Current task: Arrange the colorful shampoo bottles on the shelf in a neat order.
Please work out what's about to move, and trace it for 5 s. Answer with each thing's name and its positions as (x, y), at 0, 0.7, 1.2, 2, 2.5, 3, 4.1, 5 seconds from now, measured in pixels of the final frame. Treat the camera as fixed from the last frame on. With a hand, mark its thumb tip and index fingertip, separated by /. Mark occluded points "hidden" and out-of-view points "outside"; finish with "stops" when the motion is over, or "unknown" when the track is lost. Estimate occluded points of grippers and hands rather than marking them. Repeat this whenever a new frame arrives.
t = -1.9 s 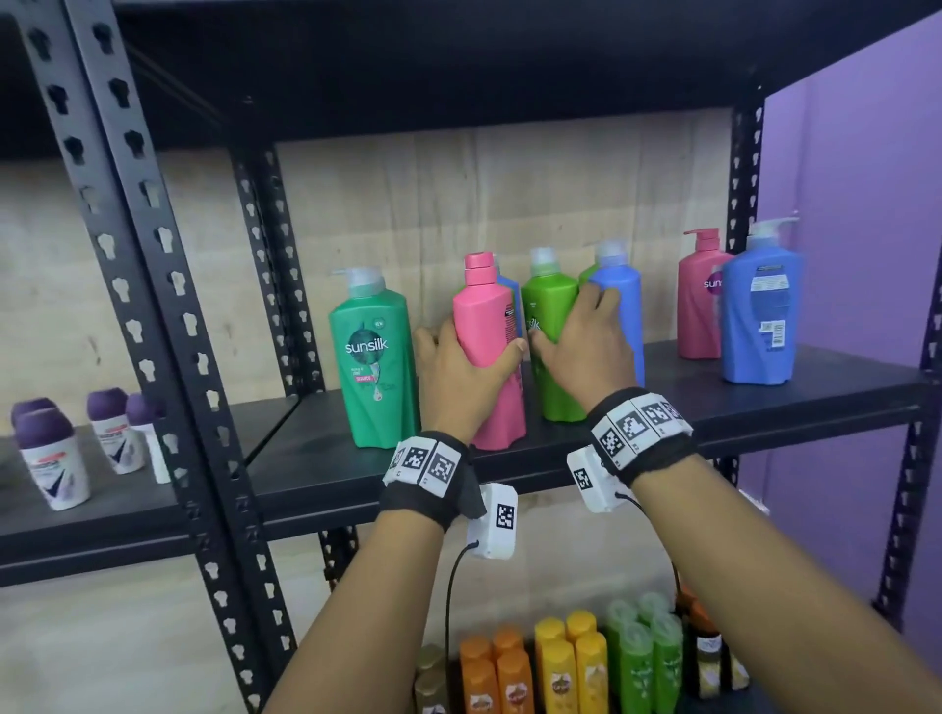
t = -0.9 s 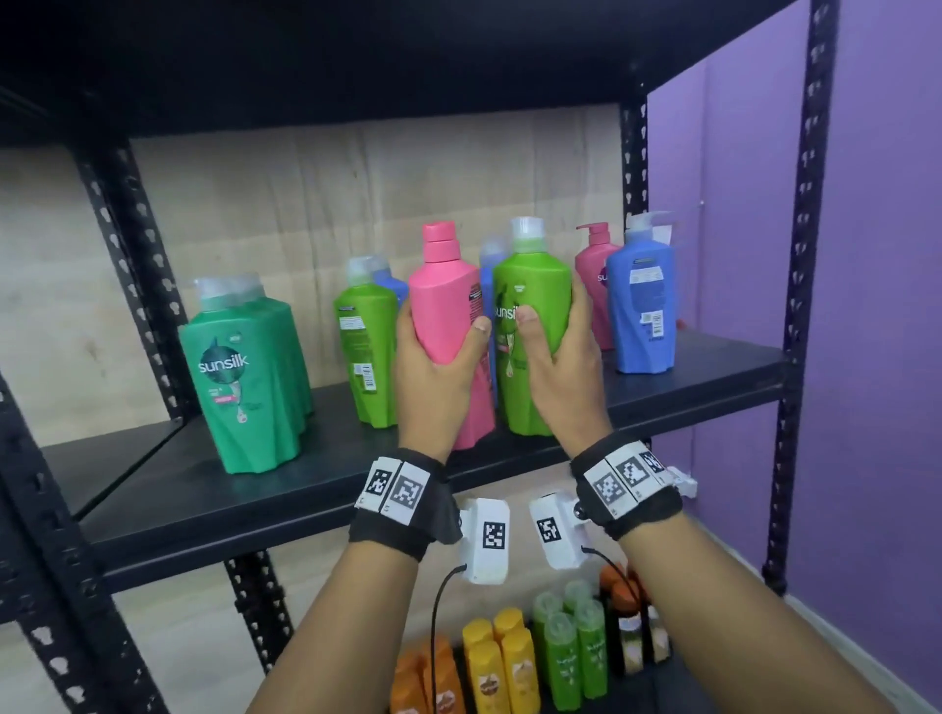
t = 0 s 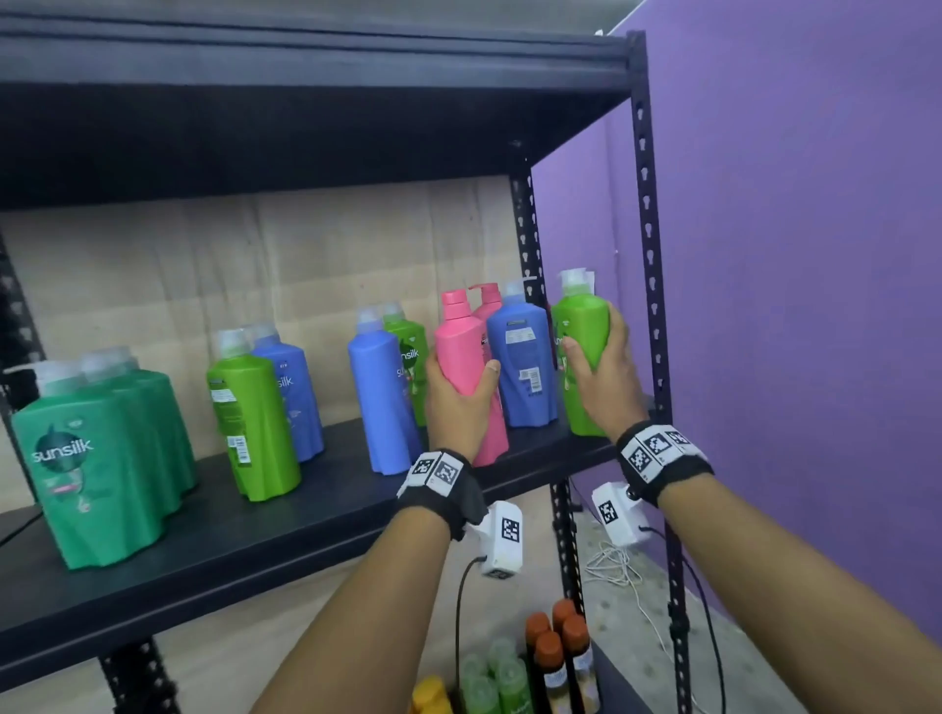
pink shampoo pump bottle: (468, 380) (465, 372) (452, 369) stops
blue shampoo pump bottle: (383, 396) (383, 396) (383, 396) (388, 390) (383, 393) (339, 407) (187, 447) (182, 448)
blue shampoo pump bottle: (523, 359) (523, 359) (523, 359) (527, 361) (521, 362) (452, 378) (324, 403) (294, 401)
left hand: (491, 362)/(444, 346) (488, 359)/(441, 344) (447, 348)/(445, 363) (415, 356)/(359, 340) (409, 359)/(372, 355) (370, 366)/(333, 365) (219, 407)/(171, 404) (218, 410)/(174, 414)
right hand: (569, 339)/(608, 305) (567, 337)/(603, 316) (564, 324)/(565, 329) (500, 356)/(537, 301) (496, 351)/(535, 303) (436, 342)/(479, 299) (306, 391)/(338, 344) (229, 398)/(254, 366)

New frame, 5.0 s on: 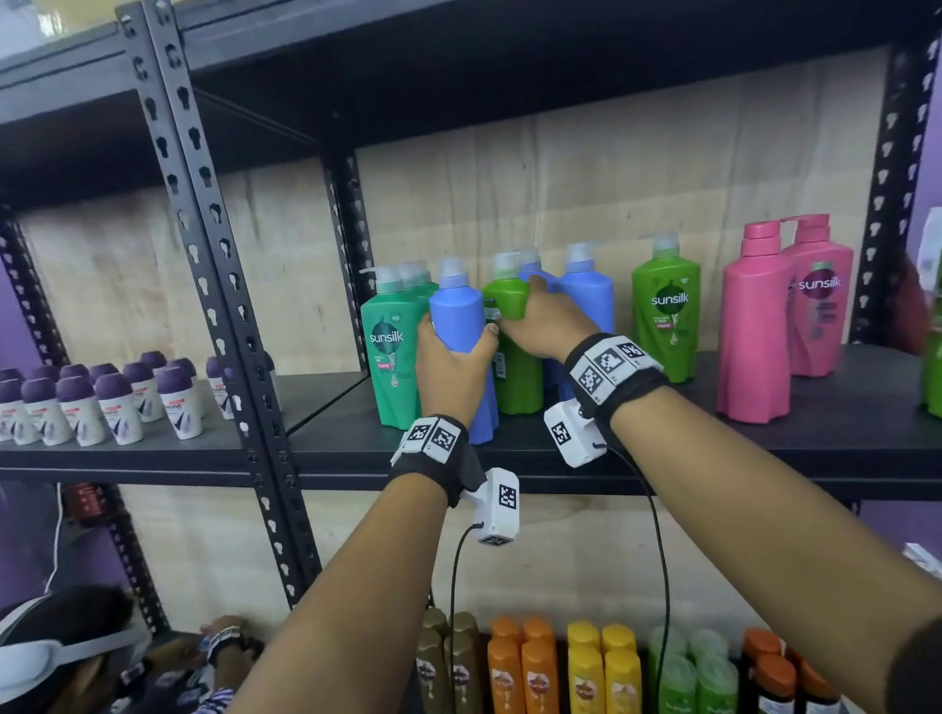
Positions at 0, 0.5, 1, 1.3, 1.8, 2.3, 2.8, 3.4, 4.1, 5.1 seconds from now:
blue shampoo pump bottle: (461, 353) (461, 354) (492, 349) (501, 348) (501, 348) (500, 350) (498, 350) (497, 350) (491, 349) (482, 354)
blue shampoo pump bottle: (587, 317) (587, 317) (587, 317) (587, 317) (587, 317) (587, 317) (575, 331) (541, 342) (543, 346) (542, 350)
lime green shampoo pump bottle: (514, 339) (516, 341) (622, 345) (665, 342) (669, 337) (656, 327) stops
left hand: (491, 326)/(458, 323) (494, 320)/(459, 320) (522, 317)/(488, 309) (531, 319)/(496, 312) (531, 321)/(496, 311) (533, 339)/(489, 326) (517, 334)/(491, 333) (529, 342)/(477, 337) (500, 339)/(462, 343) (456, 346)/(452, 343)
right hand: (497, 316)/(519, 290) (503, 313)/(533, 276) (609, 312)/(645, 265) (651, 318)/(690, 267) (657, 315)/(692, 266) (636, 299)/(645, 298) (565, 333)/(597, 300) (534, 333)/(567, 315) (569, 331)/(578, 332) (548, 345)/(594, 335)

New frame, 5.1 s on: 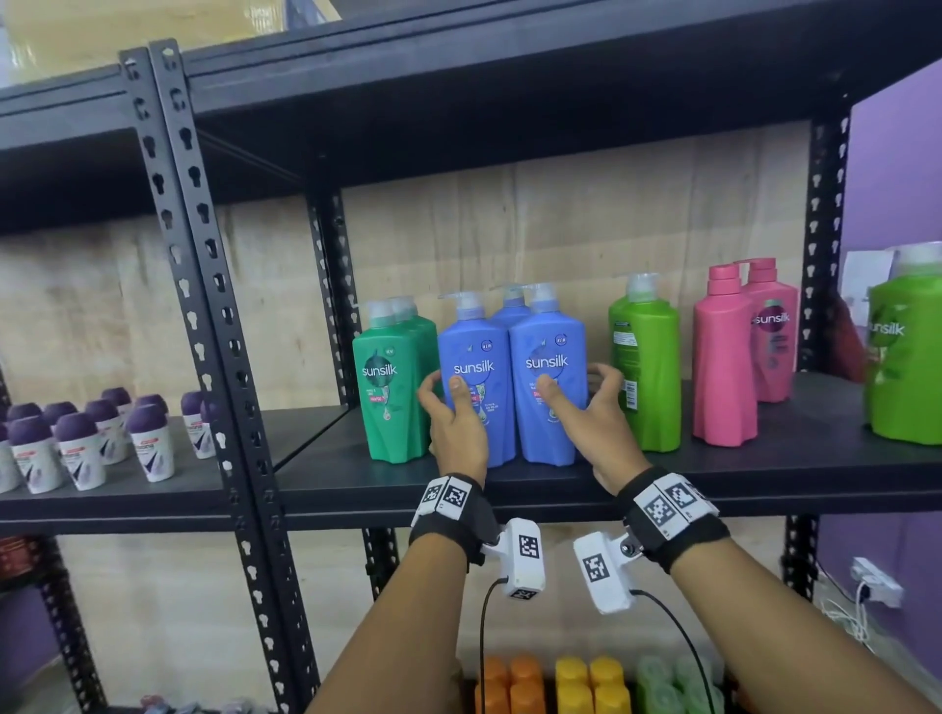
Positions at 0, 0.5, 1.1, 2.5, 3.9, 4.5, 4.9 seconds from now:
blue shampoo pump bottle: (477, 386) (478, 386) (478, 386) (474, 384) (487, 383) (517, 376) (519, 376)
blue shampoo pump bottle: (549, 381) (549, 382) (549, 383) (526, 369) (527, 361) hidden hidden
left hand: (451, 378)/(445, 375) (455, 374)/(447, 376) (456, 376)/(447, 376) (485, 377)/(450, 377) (480, 391)/(473, 371) (520, 388)/(513, 370) (521, 383)/(505, 364)
right hand: (541, 376)/(581, 366) (523, 280)/(527, 292) (526, 281)/(518, 293) (502, 353)/(539, 331) (503, 392)/(533, 354) (531, 409)/(536, 363) (532, 408)/(536, 368)

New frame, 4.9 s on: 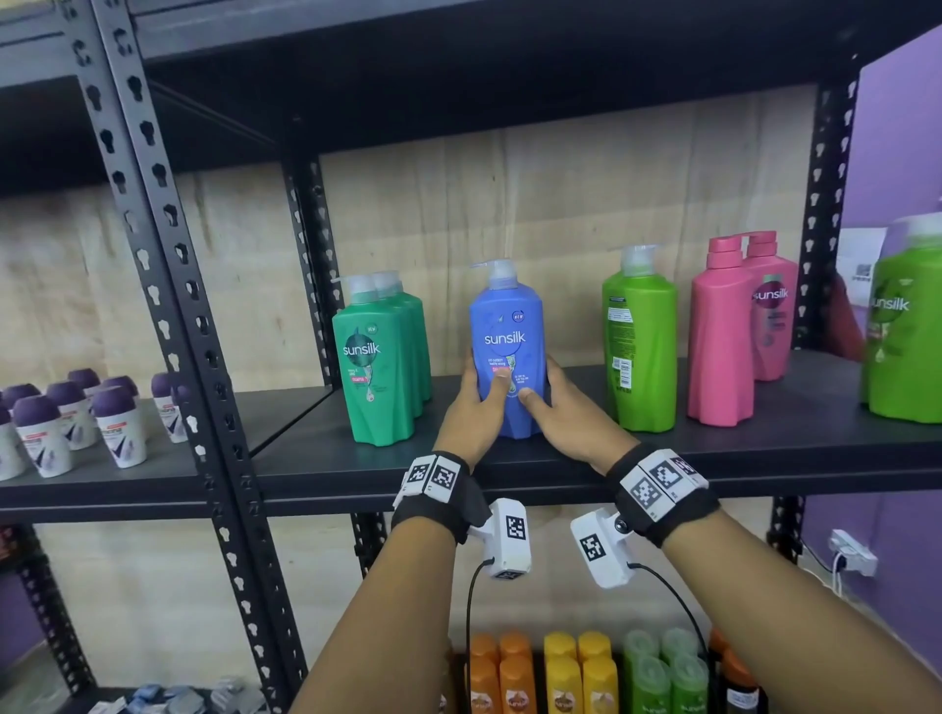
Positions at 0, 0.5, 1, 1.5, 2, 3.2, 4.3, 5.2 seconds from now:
pink shampoo pump bottle: (721, 339) (721, 339) (721, 339) (721, 339) (763, 331) (832, 325) (875, 326) (875, 326)
lime green shampoo pump bottle: (904, 327) (904, 327) (904, 327) (904, 327) outside outside outside (762, 352)
left hand: (511, 362)/(494, 342) (496, 383)/(491, 378) (582, 372)/(576, 374) (781, 334)/(764, 349) (780, 283)/(724, 247) (862, 283)/(806, 286) (817, 311)/(799, 327) (669, 343)/(606, 332)
right hand: (522, 389)/(527, 346) (523, 401)/(546, 392) (626, 408)/(624, 405) (926, 404)/(922, 421) outside outside outside (743, 307)/(771, 273)

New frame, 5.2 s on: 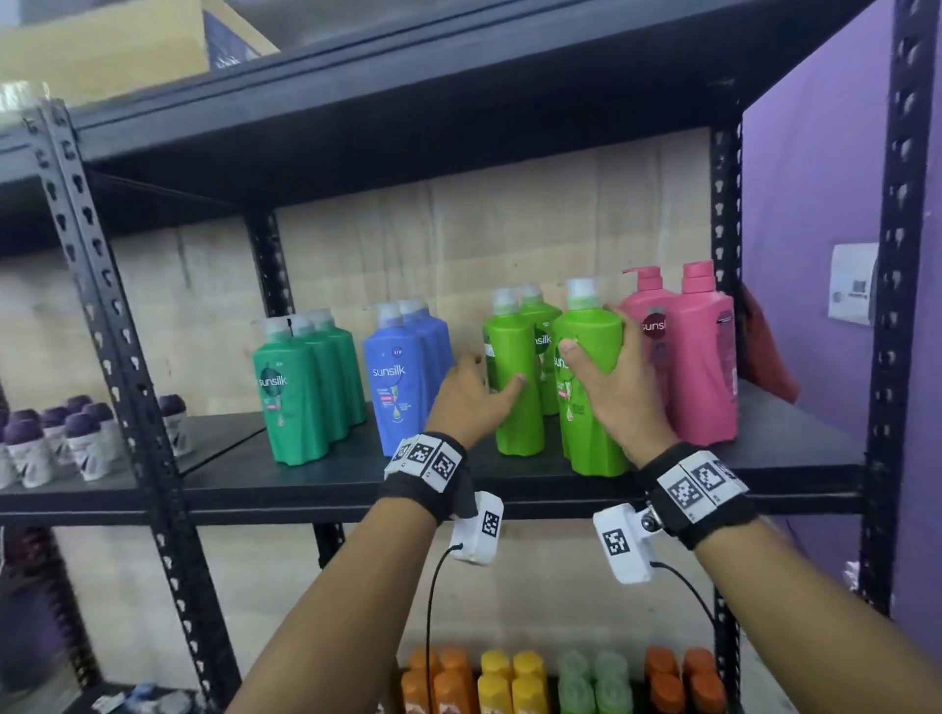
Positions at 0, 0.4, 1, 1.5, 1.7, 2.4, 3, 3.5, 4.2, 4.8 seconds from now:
lime green shampoo pump bottle: (592, 384) (581, 380) (575, 374) (572, 374) (571, 376) (563, 376) (563, 377) (563, 377) (562, 378) (571, 379)
lime green shampoo pump bottle: (514, 377) (511, 379) (504, 379) stops
left hand: (524, 375)/(483, 364) (534, 396)/(489, 370) (524, 402)/(493, 375) (513, 394)/(478, 380) (496, 388)/(470, 377) (490, 390)/(472, 380) (460, 288)/(482, 296) (453, 291)/(468, 308) (453, 289)/(470, 299) (500, 401)/(488, 370)
right hand: (567, 344)/(603, 312) (558, 351)/(610, 332) (586, 360)/(598, 353) (564, 375)/(590, 362) (565, 376)/(590, 362) (559, 378)/(581, 367) (576, 365)/(579, 369) (578, 365)/(580, 371) (581, 364)/(579, 371) (597, 356)/(590, 365)

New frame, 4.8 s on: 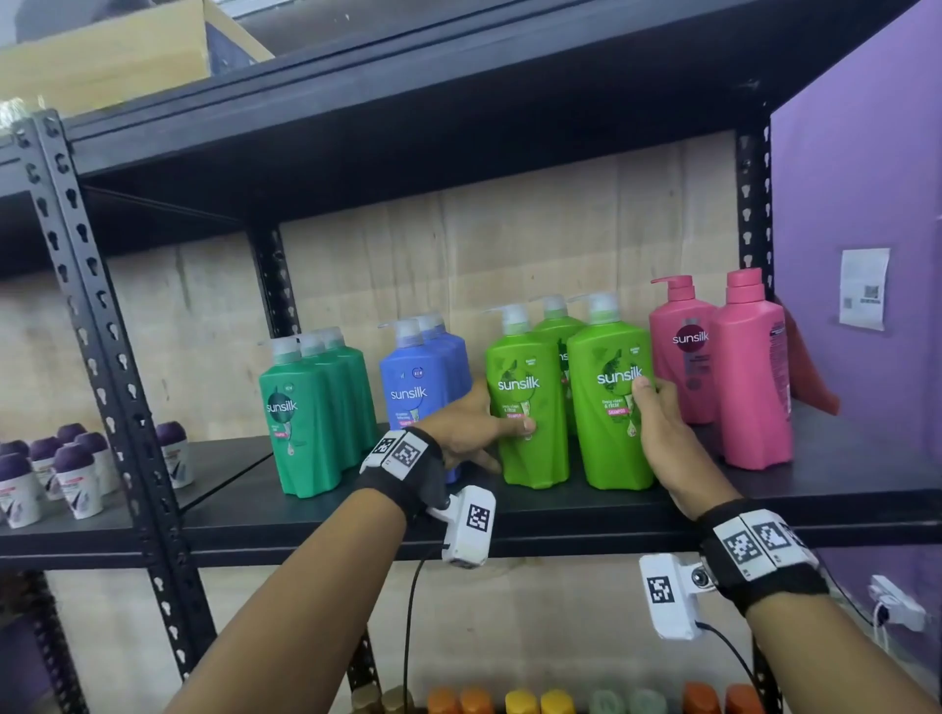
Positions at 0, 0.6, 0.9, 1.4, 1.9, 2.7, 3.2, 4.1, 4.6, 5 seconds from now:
lime green shampoo pump bottle: (612, 399) (613, 398) (611, 399) (612, 399) (609, 399) (577, 399) (574, 395) stops
lime green shampoo pump bottle: (527, 402) (557, 384) (559, 382) (558, 381) (559, 378) (534, 369) (534, 369) hidden hidden hidden
left hand: (533, 424)/(516, 390) (574, 413)/(559, 391) (567, 397)/(547, 384) (581, 404)/(564, 387) (579, 394)/(547, 373) (541, 385)/(564, 397) (541, 389)/(570, 397) (541, 394)/(572, 401) (540, 394)/(571, 400) (543, 403)/(541, 406)
right hand: (641, 374)/(629, 383) (620, 376)/(622, 378) (616, 380)/(620, 383) (616, 380)/(620, 384) (612, 379)/(616, 383) (587, 404)/(593, 392) (596, 416)/(573, 399) (590, 416)/(562, 401) (588, 416)/(562, 399) (586, 418)/(587, 394)

